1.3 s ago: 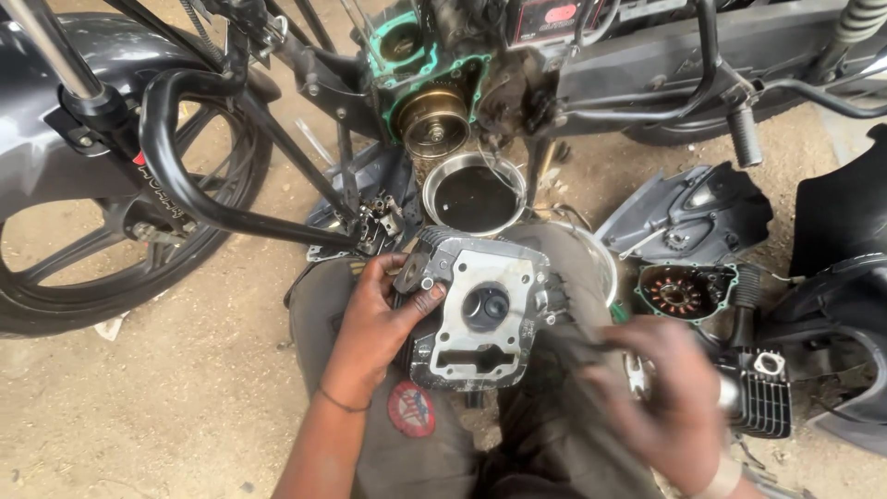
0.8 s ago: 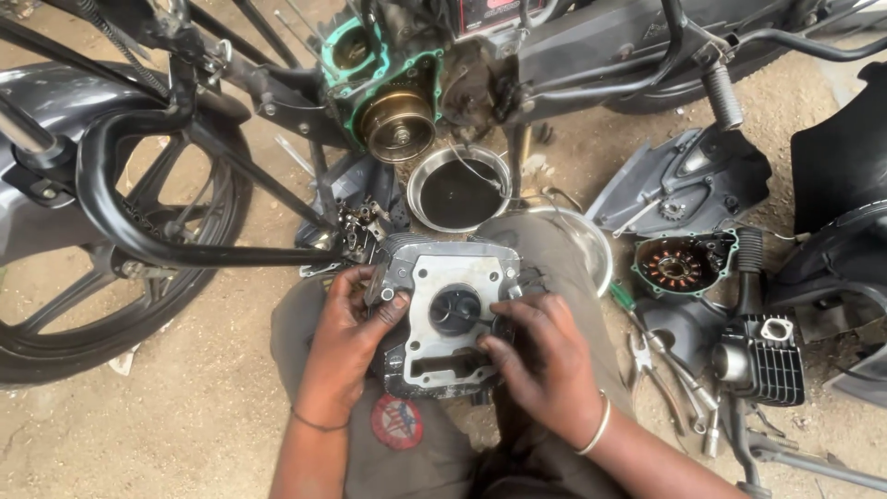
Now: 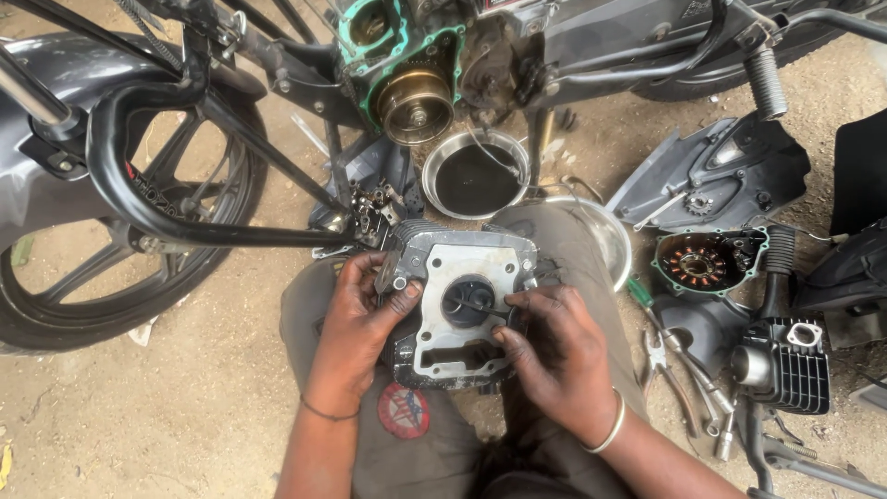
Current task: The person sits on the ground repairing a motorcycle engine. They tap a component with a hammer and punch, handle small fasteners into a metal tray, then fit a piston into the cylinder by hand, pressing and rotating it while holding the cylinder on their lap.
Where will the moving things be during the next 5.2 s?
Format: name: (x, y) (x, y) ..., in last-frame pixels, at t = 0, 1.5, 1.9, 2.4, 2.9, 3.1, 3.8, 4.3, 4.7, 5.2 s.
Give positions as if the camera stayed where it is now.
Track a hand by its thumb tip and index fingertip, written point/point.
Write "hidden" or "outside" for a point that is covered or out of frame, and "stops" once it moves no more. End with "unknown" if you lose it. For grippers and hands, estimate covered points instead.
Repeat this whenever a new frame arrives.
finned metal cylinder head: (457, 305) (454, 307) (451, 304) (461, 314) (492, 359) (473, 307) (454, 286) (454, 284) (480, 277) (477, 293)
left hand: (418, 288)/(395, 257) (418, 292)/(396, 258) (418, 290)/(392, 257) (454, 352)/(386, 284) (504, 401)/(386, 353) (477, 376)/(391, 316) (451, 321)/(450, 221) (446, 301)/(448, 220) (447, 244)/(450, 214) (442, 255)/(437, 238)
right hand: (500, 332)/(518, 299) (463, 318)/(485, 211) (472, 314)/(487, 218) (505, 341)/(543, 236) (530, 378)/(549, 260) (518, 335)/(510, 222) (480, 334)/(489, 247) (477, 343)/(514, 251) (475, 322)/(497, 275) (482, 317)/(493, 287)

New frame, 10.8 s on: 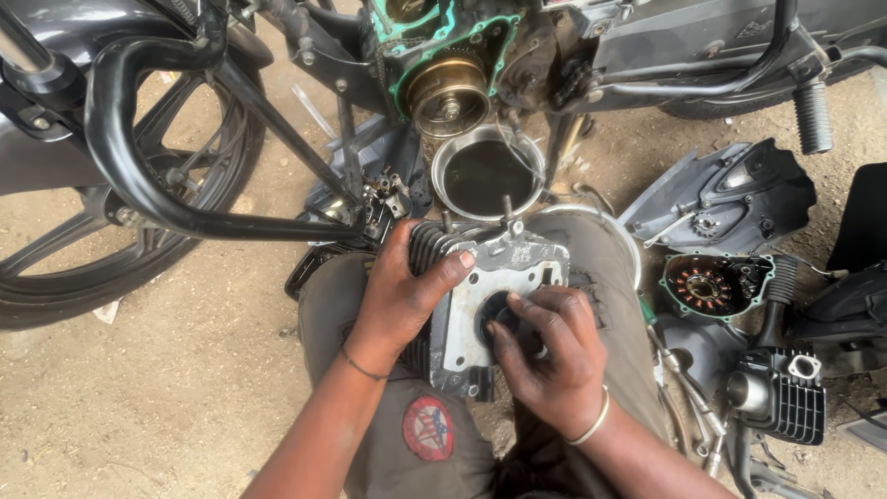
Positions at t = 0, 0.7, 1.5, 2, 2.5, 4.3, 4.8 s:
dark engine valve: hidden hidden (494, 331) (495, 334) (492, 339) (491, 332) (482, 303)
left hand: (468, 258)/(450, 234) (468, 258)/(449, 235) (466, 261)/(449, 235) (469, 261)/(449, 237) (466, 262)/(448, 239) (464, 260)/(449, 240) (442, 220)/(459, 226)
right hand: (497, 325)/(516, 298) (499, 325)/(518, 298) (503, 335)/(523, 308) (503, 337)/(524, 309) (504, 346)/(525, 317) unknown

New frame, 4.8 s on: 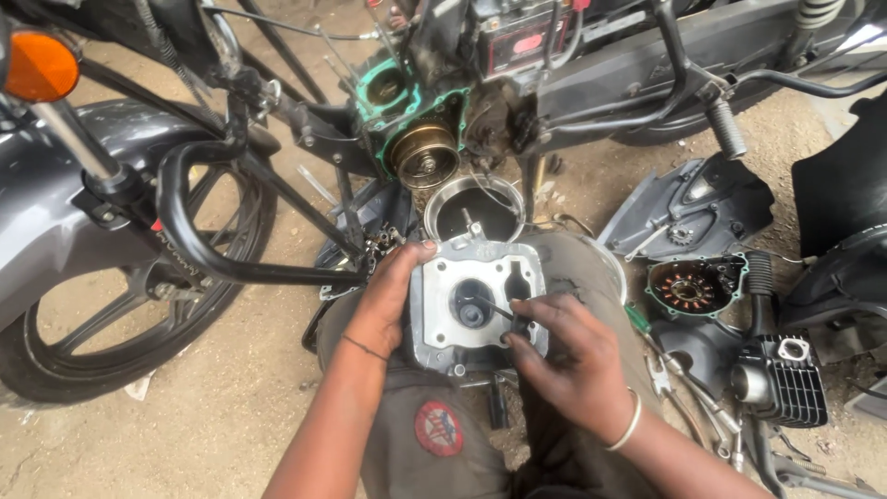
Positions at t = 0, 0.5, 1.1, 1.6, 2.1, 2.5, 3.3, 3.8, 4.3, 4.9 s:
finned metal cylinder head: (475, 308) (479, 310) (480, 310) (482, 311) (553, 334) (526, 385) (508, 362) (506, 362) (497, 358) (494, 354)
left hand: (428, 248)/(444, 252) (430, 250)/(437, 251) (438, 258)/(432, 243) (440, 261)/(441, 248) (567, 383)/(530, 292) (599, 452)/(605, 433) (513, 485)/(477, 396) (521, 486)/(494, 396) (520, 468)/(493, 388) (511, 464)/(487, 383)
right hand: (514, 342)/(517, 306) (500, 329)/(505, 291) (505, 307)/(510, 284) (485, 303)/(515, 249) (568, 376)/(568, 311) (643, 394)/(621, 345) (547, 436)/(544, 380) (533, 411)/(538, 371) (533, 414)/(527, 362) (533, 419)/(530, 357)

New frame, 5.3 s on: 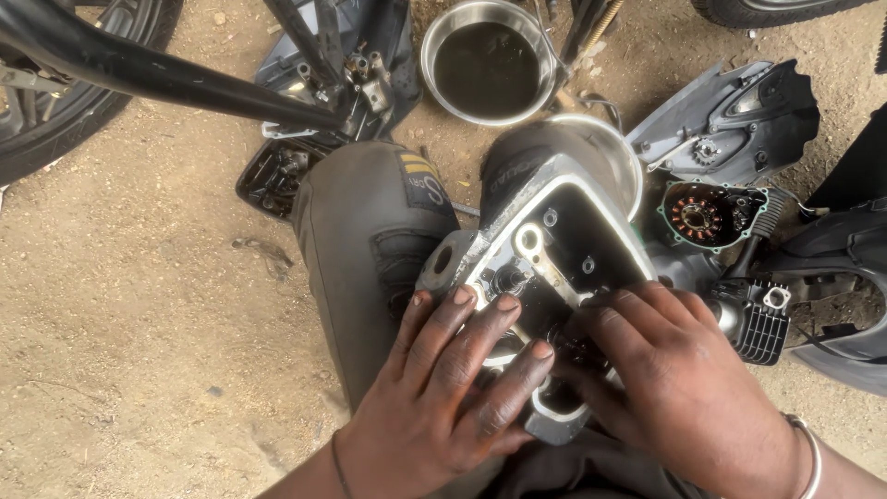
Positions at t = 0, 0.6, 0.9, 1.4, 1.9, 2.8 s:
thin dark metal rod: hidden (598, 355) (599, 354) (601, 354) (602, 356) (583, 341)
left hand: (541, 443)/(544, 349) (561, 438)/(541, 331) (556, 446)/(536, 331) (560, 448)/(537, 327) (561, 448)/(533, 325) (552, 436)/(515, 306)
right hand: (576, 376)/(589, 329) (579, 370)/(587, 335) (583, 374)/(586, 338) (586, 373)/(593, 342) (590, 377)/(595, 344) (614, 370)/(647, 372)

